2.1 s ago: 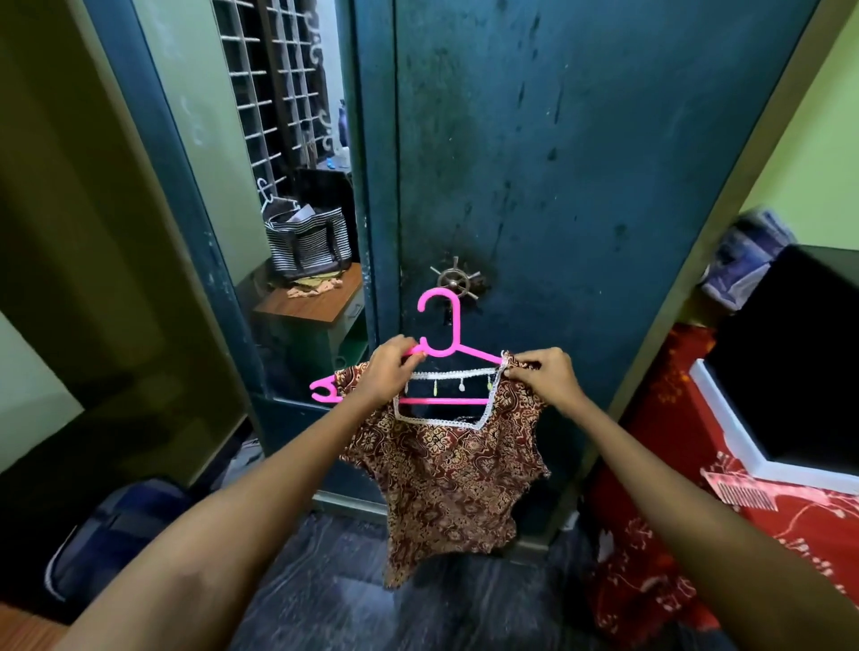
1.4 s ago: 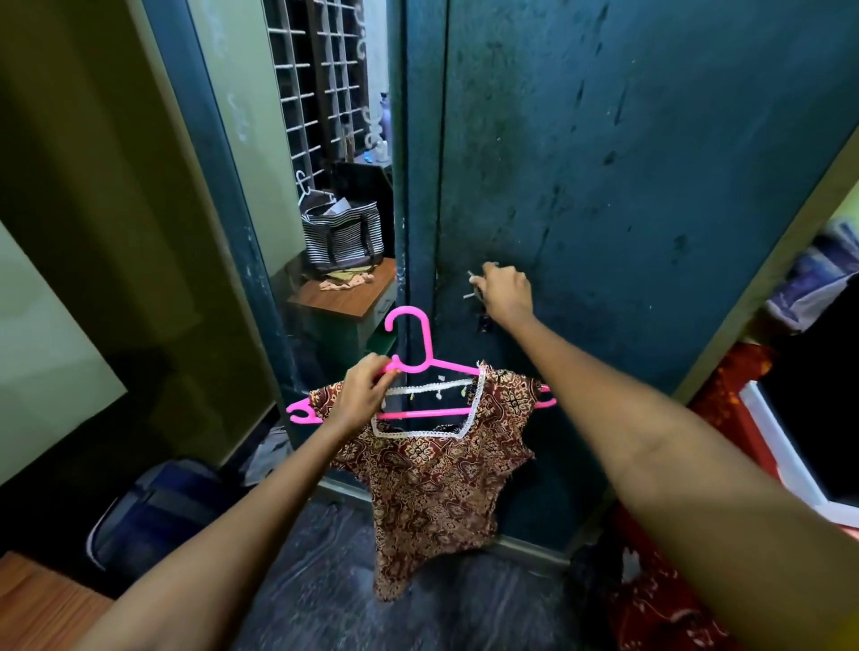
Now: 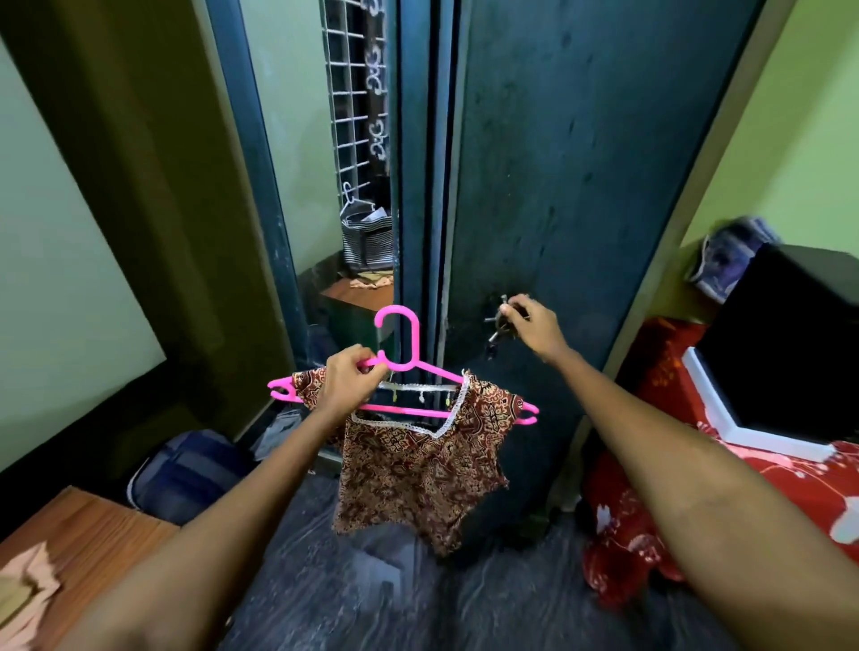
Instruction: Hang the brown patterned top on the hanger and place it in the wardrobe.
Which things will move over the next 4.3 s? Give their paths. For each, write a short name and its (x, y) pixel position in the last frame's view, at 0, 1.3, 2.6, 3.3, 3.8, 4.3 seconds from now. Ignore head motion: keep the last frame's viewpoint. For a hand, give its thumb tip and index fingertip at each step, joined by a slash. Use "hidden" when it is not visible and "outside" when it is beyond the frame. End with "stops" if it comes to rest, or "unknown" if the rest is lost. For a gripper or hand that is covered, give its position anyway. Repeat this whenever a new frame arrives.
brown patterned top: (413, 470) (460, 517) (469, 444) (483, 365) (478, 369) (449, 411)
pink plastic hanger: (403, 369) (480, 340) (484, 299) (505, 261) (497, 272) (445, 304)
teal wardrobe door with wheel handle: (570, 242) (779, 282) (727, 240) stops
mirrored wardrobe door: (336, 228) (336, 228) (336, 228) (327, 160) (330, 178) (296, 215)
left hand: (381, 362)/(374, 378) (464, 326)/(460, 339) (465, 282)/(462, 297) (458, 246)/(462, 224) (435, 256)/(434, 248) (354, 297)/(354, 281)
right hand: (505, 305)/(505, 312) (787, 392)/(811, 385) (484, 275)/(505, 311) (512, 246)/(529, 272) (497, 254)/(519, 282) (449, 286)/(487, 310)

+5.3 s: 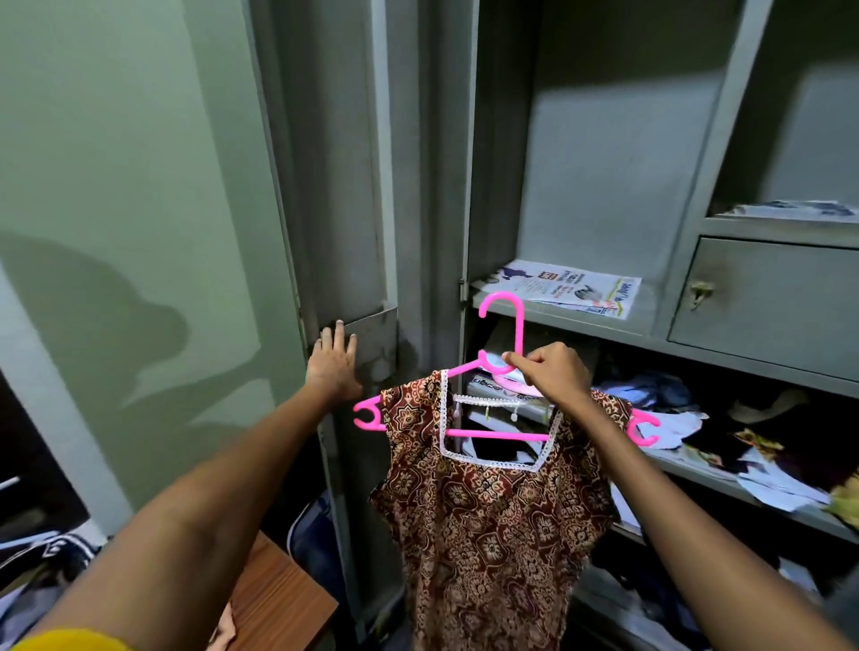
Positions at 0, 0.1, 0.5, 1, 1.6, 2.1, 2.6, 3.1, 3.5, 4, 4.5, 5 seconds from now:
brown patterned top: (494, 530) (483, 519) (479, 500) (601, 527) (834, 520) outside outside outside outside outside outside outside
pink plastic hanger: (502, 373) (493, 370) (503, 359) (638, 365) outside outside outside outside outside outside outside outside
mirrored wardrobe door: (352, 268) (348, 269) (348, 275) (370, 282) (370, 282) (370, 282) hidden hidden hidden hidden hidden hidden
left hand: (364, 383)/(351, 329) (354, 387)/(345, 330) (368, 391)/(366, 351) (462, 446)/(455, 443) (679, 402)/(672, 407) (741, 190)/(729, 169) (787, 59)/(770, 1) outside outside outside outside outside
right hand: (505, 352)/(536, 384) (496, 347)/(526, 380) (502, 341)/(530, 374) (639, 346)/(673, 392) outside outside outside outside outside outside outside outside

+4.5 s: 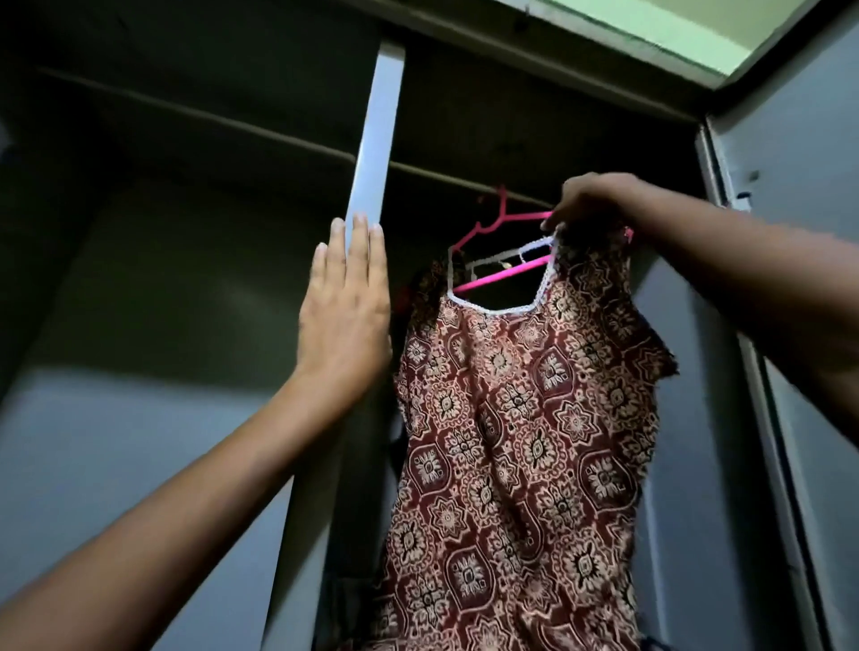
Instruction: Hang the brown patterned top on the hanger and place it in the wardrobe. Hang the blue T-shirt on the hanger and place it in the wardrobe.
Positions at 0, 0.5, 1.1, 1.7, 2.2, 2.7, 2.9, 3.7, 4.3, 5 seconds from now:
brown patterned top: (523, 450) (528, 478) (632, 493) (636, 489) (616, 458) (624, 446) (632, 447) (632, 447) hidden hidden
pink plastic hanger: (499, 224) (558, 225) (613, 248) (643, 302) (643, 302) (643, 302) (643, 302) hidden hidden hidden
left hand: (379, 306)/(368, 210) (372, 312)/(366, 212) (408, 336)/(417, 258) (554, 567)/(557, 574) (568, 599)/(543, 589) (558, 640)/(539, 649) outside unknown
right hand: (548, 230)/(571, 223) (630, 213)/(634, 205) (625, 278)/(615, 231) (643, 618)/(653, 637) (614, 619)/(641, 646) (614, 644)/outside outside unknown

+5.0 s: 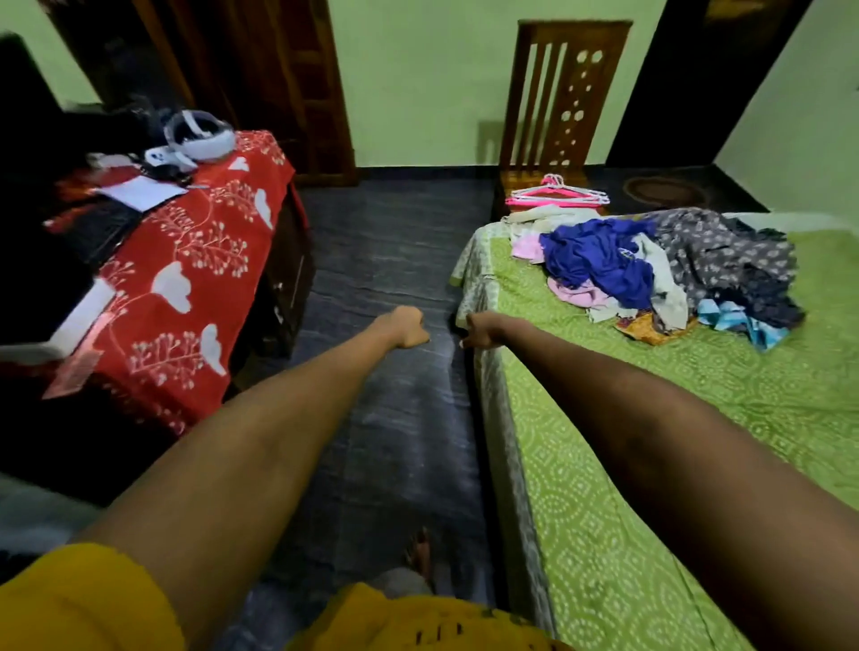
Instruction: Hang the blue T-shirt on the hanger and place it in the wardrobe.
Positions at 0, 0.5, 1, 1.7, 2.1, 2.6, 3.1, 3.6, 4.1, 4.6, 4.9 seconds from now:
blue Cambridge T-shirt: (600, 258) (600, 258) (600, 258) (600, 258) (600, 258) (586, 266) (592, 236) (596, 180) (602, 177) (599, 185) (600, 177)
left hand: (424, 336)/(410, 337) (449, 246)/(434, 242) (505, 195)/(500, 197) (571, 194)/(567, 185) (595, 224)/(597, 228) (619, 243)/(642, 242) (617, 203)/(623, 204) (640, 124)/(650, 122) (633, 104)/(635, 107) (617, 128)/(634, 121) (631, 109)/(637, 116)
right hand: (462, 343)/(472, 324) (480, 256)/(493, 246) (529, 217)/(543, 215) (583, 222)/(595, 233) (626, 245)/(636, 248) (622, 263)/(637, 261) (616, 227)/(618, 227) (637, 164)/(625, 165) (658, 165)/(654, 172) (664, 171)/(659, 177) (636, 137)/(641, 149)

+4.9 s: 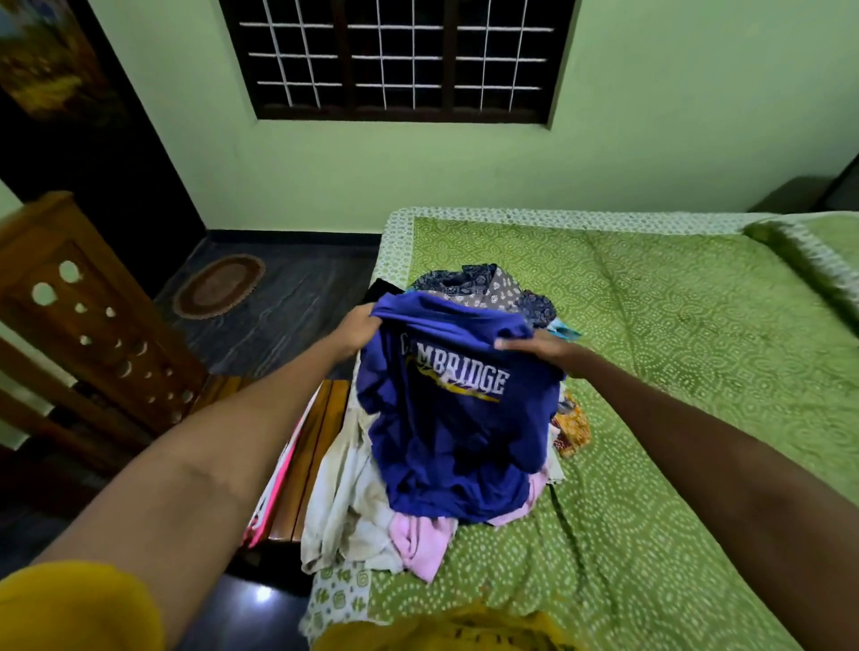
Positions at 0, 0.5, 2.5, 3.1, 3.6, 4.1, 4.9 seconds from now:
blue Cambridge T-shirt: (456, 409) (436, 457) (450, 472) stops
white plastic hanger: (285, 459) (285, 459) (285, 459) (283, 439) (282, 424) (380, 405) (527, 378)
left hand: (379, 317)/(392, 316) (370, 403)/(368, 412) unknown
right hand: (491, 349)/(494, 349) (508, 464)/(503, 471) (292, 422)/(301, 421) unknown

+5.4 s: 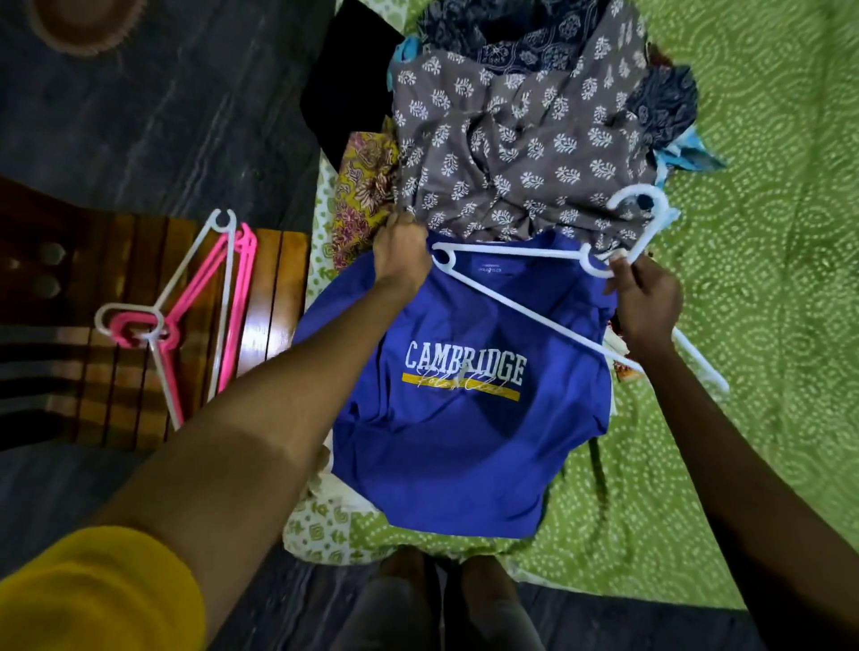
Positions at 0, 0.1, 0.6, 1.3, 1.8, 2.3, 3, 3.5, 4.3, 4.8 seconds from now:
blue Cambridge T-shirt: (463, 389) (461, 391) (455, 392) (452, 385) (456, 384) (449, 390) (455, 436) (440, 543) (512, 596) (538, 529)
white plastic hanger: (597, 285) (574, 267) (470, 247) (422, 237) (426, 250) (452, 265) (459, 355) outside hidden hidden
left hand: (412, 236)/(416, 226) (421, 237)/(421, 233) (446, 242)/(446, 229) (432, 227)/(411, 239) (436, 232)/(402, 253) (475, 245)/(433, 255) (508, 315)/(443, 312) (586, 421)/(337, 464) unknown
right hand: (622, 252)/(606, 282) (596, 236)/(586, 266) (475, 218)/(479, 236) (539, 281)/(553, 276) (596, 253)/(588, 249) (569, 275)/(561, 267) (573, 303)/(580, 339) (789, 328)/(759, 349) unknown

